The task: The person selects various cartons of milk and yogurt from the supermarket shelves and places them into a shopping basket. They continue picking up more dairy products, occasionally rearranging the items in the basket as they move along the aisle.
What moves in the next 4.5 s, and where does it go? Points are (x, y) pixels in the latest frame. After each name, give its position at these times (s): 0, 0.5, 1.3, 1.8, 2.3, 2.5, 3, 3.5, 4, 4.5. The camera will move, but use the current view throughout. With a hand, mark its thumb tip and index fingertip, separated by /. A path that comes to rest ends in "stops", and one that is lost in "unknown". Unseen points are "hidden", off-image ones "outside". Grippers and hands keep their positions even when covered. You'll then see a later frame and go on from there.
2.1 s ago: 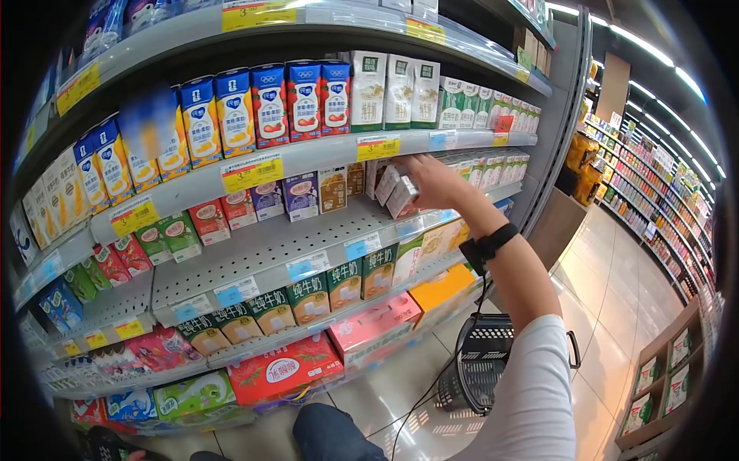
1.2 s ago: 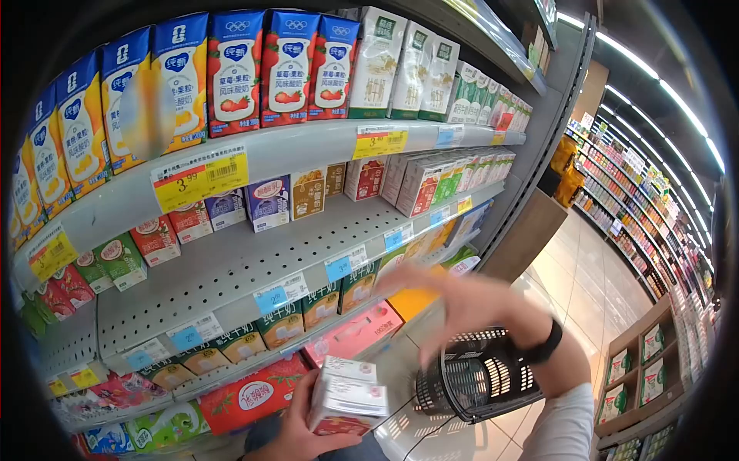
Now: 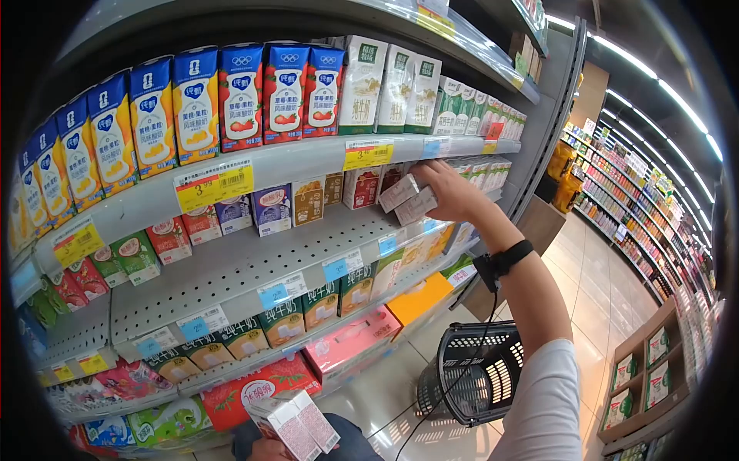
pair of red and white milk cartons: (293, 424) (294, 433) outside hidden hidden hidden hidden hidden hidden hidden
pair of red and white milk cartons: (408, 198) (413, 397) outside outside outside outside outside hidden hidden hidden
left hand: (275, 443)/(299, 420) (281, 406)/(315, 419) outside unknown
right hand: (426, 210)/(414, 171) (450, 393)/(415, 373) outside outside/(168, 426) outside/(144, 460) outside outside unknown

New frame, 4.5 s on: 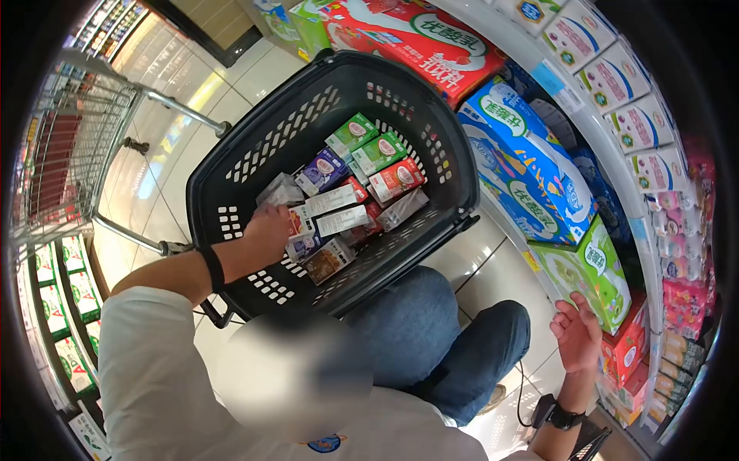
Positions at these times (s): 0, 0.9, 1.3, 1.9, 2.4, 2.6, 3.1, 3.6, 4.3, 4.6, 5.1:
black shopping basket with cartons: (333, 190) (333, 190) (333, 190) (333, 190) (383, 213) (418, 237) (419, 250) (428, 246) (460, 284) (500, 321) (531, 378)
empty black shopping basket: (562, 451) (562, 451) (562, 451) (556, 457) (558, 459) (558, 459) (558, 459) (558, 459) (558, 459) (563, 460) outside
left hand: (277, 247)/(277, 214) (356, 288)/(386, 262) unknown
right hand: (585, 309)/(571, 293) (593, 361)/(586, 354) unknown

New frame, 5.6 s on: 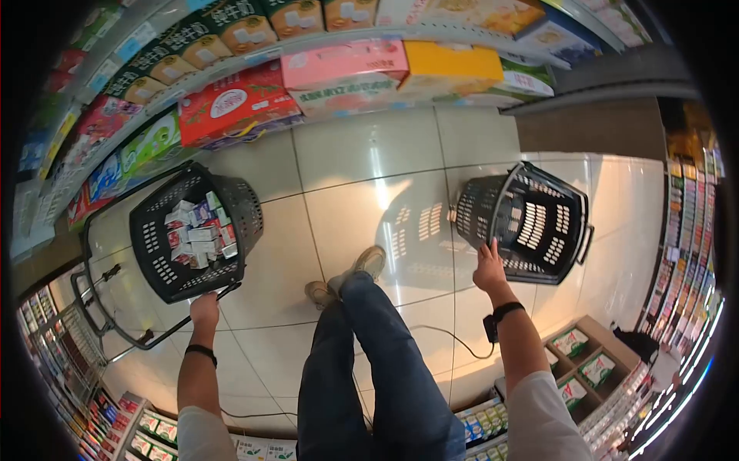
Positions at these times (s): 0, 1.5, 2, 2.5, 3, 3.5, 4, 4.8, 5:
black shopping basket with cartons: (193, 234) (237, 346) (251, 328) (266, 308) (256, 358) (244, 382) (211, 424) (123, 284) (136, 281)
left hand: (213, 301)/(214, 300) (224, 441)/(207, 414) unknown
right hand: (479, 269)/(480, 248) (531, 419)/(534, 402) unknown

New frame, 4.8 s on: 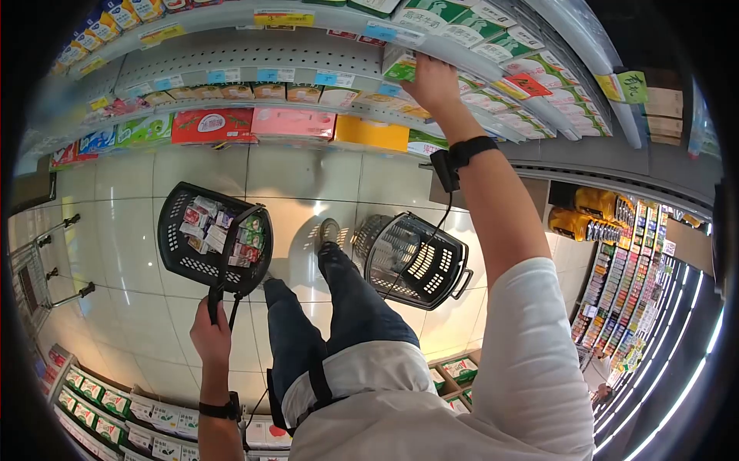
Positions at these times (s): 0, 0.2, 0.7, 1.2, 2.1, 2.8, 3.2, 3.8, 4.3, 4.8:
black shopping basket with cartons: (215, 239) (217, 239) (225, 240) (197, 244) (204, 232) (213, 226) (223, 233) (225, 234) (218, 233) (234, 238)
pair of green and white milk cartons: (400, 63) (399, 63) (403, 65) (361, 116) (243, 255) (256, 267) stops
pair of green and white milk cartons: hidden hidden hidden hidden hidden (432, 71) (430, 65) (397, 110) (249, 249) (247, 241)
left hand: (218, 305)/(211, 297) (217, 305)/(211, 298) (217, 304)/(211, 297) (178, 285)/(170, 282) (132, 278)/(122, 267) (139, 274)/(133, 266) (144, 284)/(137, 276) (165, 280)/(158, 271) (173, 286)/(164, 276) (157, 291)/(150, 283)
right hand: (403, 83)/(418, 51) (403, 78)/(419, 51) (414, 71)/(419, 54) (373, 128)/(360, 95) (246, 254)/(245, 242) (437, 88)/(451, 52) (432, 84)/(444, 47) (407, 131)/(406, 103) (255, 261)/(260, 235) (255, 243)/(256, 228)

